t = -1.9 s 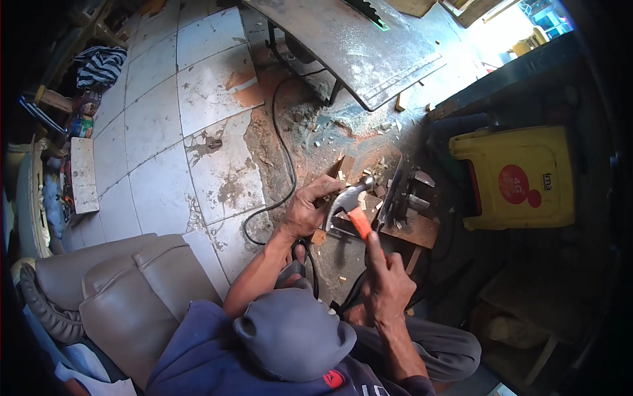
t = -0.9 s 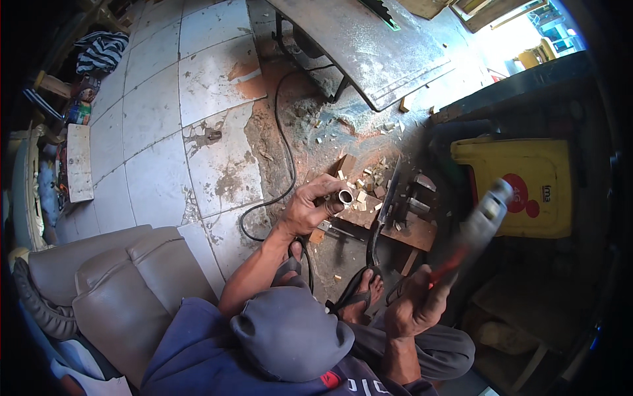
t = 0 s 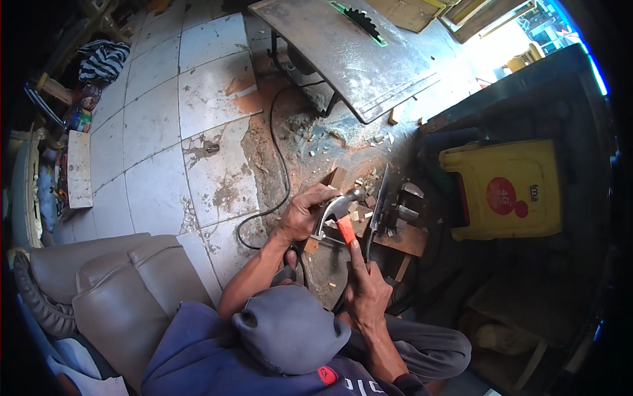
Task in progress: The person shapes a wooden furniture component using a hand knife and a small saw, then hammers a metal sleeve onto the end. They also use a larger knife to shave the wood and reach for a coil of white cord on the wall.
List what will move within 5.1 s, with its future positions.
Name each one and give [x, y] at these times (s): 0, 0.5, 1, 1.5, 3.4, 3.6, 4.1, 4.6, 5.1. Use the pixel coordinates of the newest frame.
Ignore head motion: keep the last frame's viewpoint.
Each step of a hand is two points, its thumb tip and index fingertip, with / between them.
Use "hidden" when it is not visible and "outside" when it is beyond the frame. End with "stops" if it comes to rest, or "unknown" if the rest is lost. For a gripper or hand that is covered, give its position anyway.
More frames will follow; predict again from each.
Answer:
claw hammer with orange handle: [345, 225] [410, 224] [495, 248] [417, 306] hidden hidden hidden hidden hidden
right hand: [359, 278]/[357, 243] [383, 275]/[400, 243] [472, 288]/[490, 261] [426, 306]/[435, 298] unknown

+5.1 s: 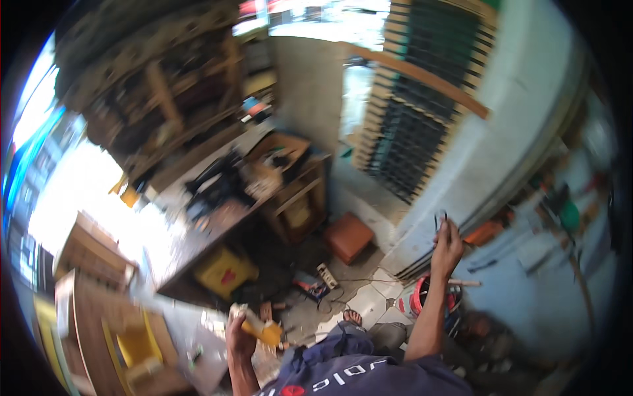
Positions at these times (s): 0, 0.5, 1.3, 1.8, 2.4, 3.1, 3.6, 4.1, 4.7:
wooden furniture leg with round peg end: [255, 325] [216, 359] [260, 351] [265, 354] stops
small carving knife: [442, 226] [221, 325] [260, 347] [262, 349] stops
left hand: [242, 314]/[242, 307] [216, 351]/[203, 347] [263, 346]/[256, 348] [262, 347]/[259, 351] [264, 350]/[261, 354] stops
right hand: [443, 224]/[440, 222] [226, 329]/[221, 321] [258, 345]/[264, 345] [261, 346]/[264, 344] [263, 349]/[267, 346] stops

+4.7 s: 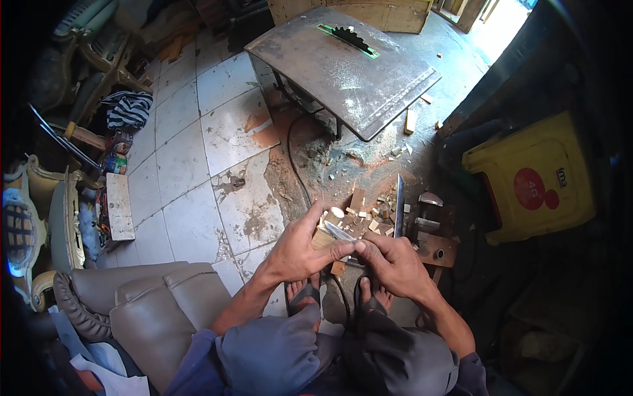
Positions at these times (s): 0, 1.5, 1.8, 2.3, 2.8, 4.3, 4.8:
wooden furniture leg with round peg end: [326, 232] [317, 227] [317, 197] [396, 114] [351, 142] [318, 155] [320, 166]
small carving knife: [348, 239] [343, 231] [400, 185] [440, 97] [422, 117] [352, 166] [357, 160]
left hand: [355, 248]/[339, 213] [344, 235]/[335, 209] [331, 203]/[334, 185] [425, 164]/[398, 77] [386, 165]/[350, 116] [373, 192]/[329, 139] [380, 197]/[348, 139]
right hand: [357, 245]/[359, 253] [356, 233]/[359, 243] [390, 202]/[391, 200] [410, 118]/[418, 94] [400, 144]/[400, 127] [365, 174]/[371, 197] [367, 165]/[371, 193]

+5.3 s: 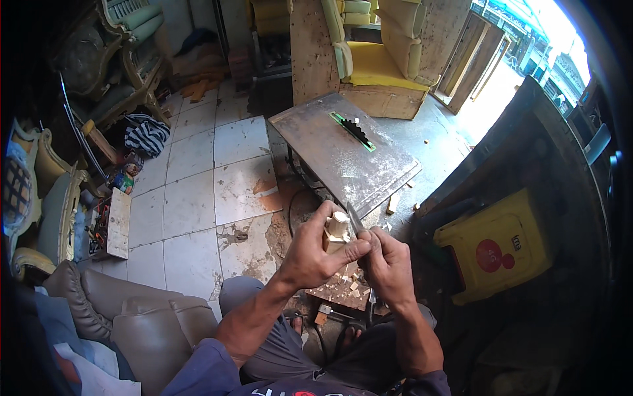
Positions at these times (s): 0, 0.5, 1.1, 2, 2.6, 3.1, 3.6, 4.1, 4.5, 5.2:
wooden furniture leg with round peg end: [336, 237] [326, 244] [320, 244] [310, 248] [312, 253] [315, 254] [310, 244] [305, 254] stops
small carving knife: [360, 229] [347, 251] [358, 227] [337, 242] [342, 242] [341, 251] [337, 242] [337, 247] [338, 236] [335, 252]
left hand: [370, 249]/[352, 221] [357, 265]/[344, 236] [330, 233]/[325, 203] [348, 259]/[339, 230] [343, 254]/[332, 225] [350, 265]/[334, 239] [348, 251]/[330, 218] [345, 262]/[331, 237] [321, 228]/[310, 203] [345, 267]/[334, 229]
right hand: [365, 234]/[357, 247] [355, 253]/[358, 266] [328, 253]/[342, 217] [348, 248]/[348, 259] [348, 248]/[350, 261] [351, 253]/[355, 264] [341, 247]/[338, 253] [346, 249]/[350, 258] [322, 256]/[332, 229] [343, 255]/[339, 264]

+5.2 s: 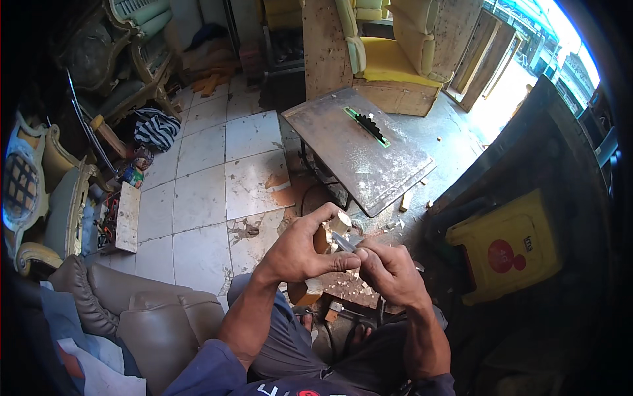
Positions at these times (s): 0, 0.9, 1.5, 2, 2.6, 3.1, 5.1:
wooden furniture leg with round peg end: [322, 247] [333, 239] [338, 251] [328, 237] [326, 245] [333, 244] [334, 254]
small carving knife: [351, 248] [358, 238] [362, 255] [366, 238] [361, 237] [357, 238] [355, 260]
left hand: [362, 265]/[351, 225] [364, 256]/[355, 223] [366, 270]/[358, 247] [363, 250]/[351, 224] [367, 263]/[350, 245] [362, 259]/[352, 212] [361, 272]/[350, 247]
right hand: [359, 252]/[355, 261] [363, 243]/[362, 251] [371, 258]/[378, 265] [370, 244]/[369, 255] [365, 243]/[369, 250] [361, 244]/[366, 252] [362, 260]/[372, 271]

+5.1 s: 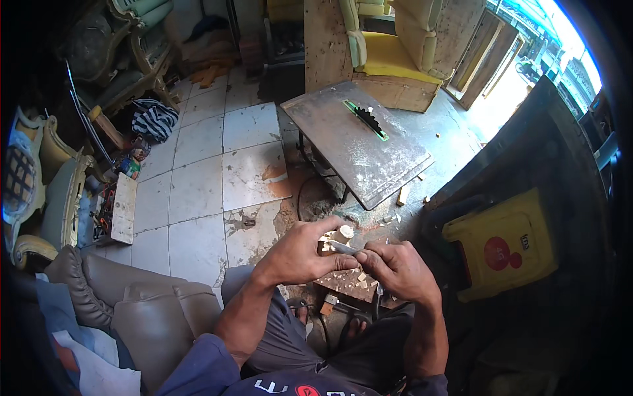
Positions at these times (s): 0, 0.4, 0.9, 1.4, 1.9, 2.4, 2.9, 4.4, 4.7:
wooden furniture leg with round peg end: [330, 245] [336, 238] [320, 237] [325, 230] [320, 231] [320, 233] [321, 236] [323, 220] [318, 228]
small carving knife: [351, 251] [368, 215] [342, 230] [347, 232] [344, 231] [347, 234] [342, 241] [360, 218] [341, 235]
left hand: [357, 264]/[346, 238] [367, 247]/[356, 219] [350, 238]/[340, 212] [354, 241]/[341, 221] [349, 245]/[339, 220] [354, 242]/[332, 228] [352, 253]/[335, 225] [340, 219]/[328, 196] [352, 247]/[323, 205]
right hand: [359, 252]/[368, 263] [371, 222]/[364, 243] [348, 238]/[347, 243] [357, 236]/[357, 243] [350, 239]/[349, 245] [352, 240]/[352, 249] [351, 244]/[358, 252] [359, 225]/[342, 217] [346, 241]/[346, 249]

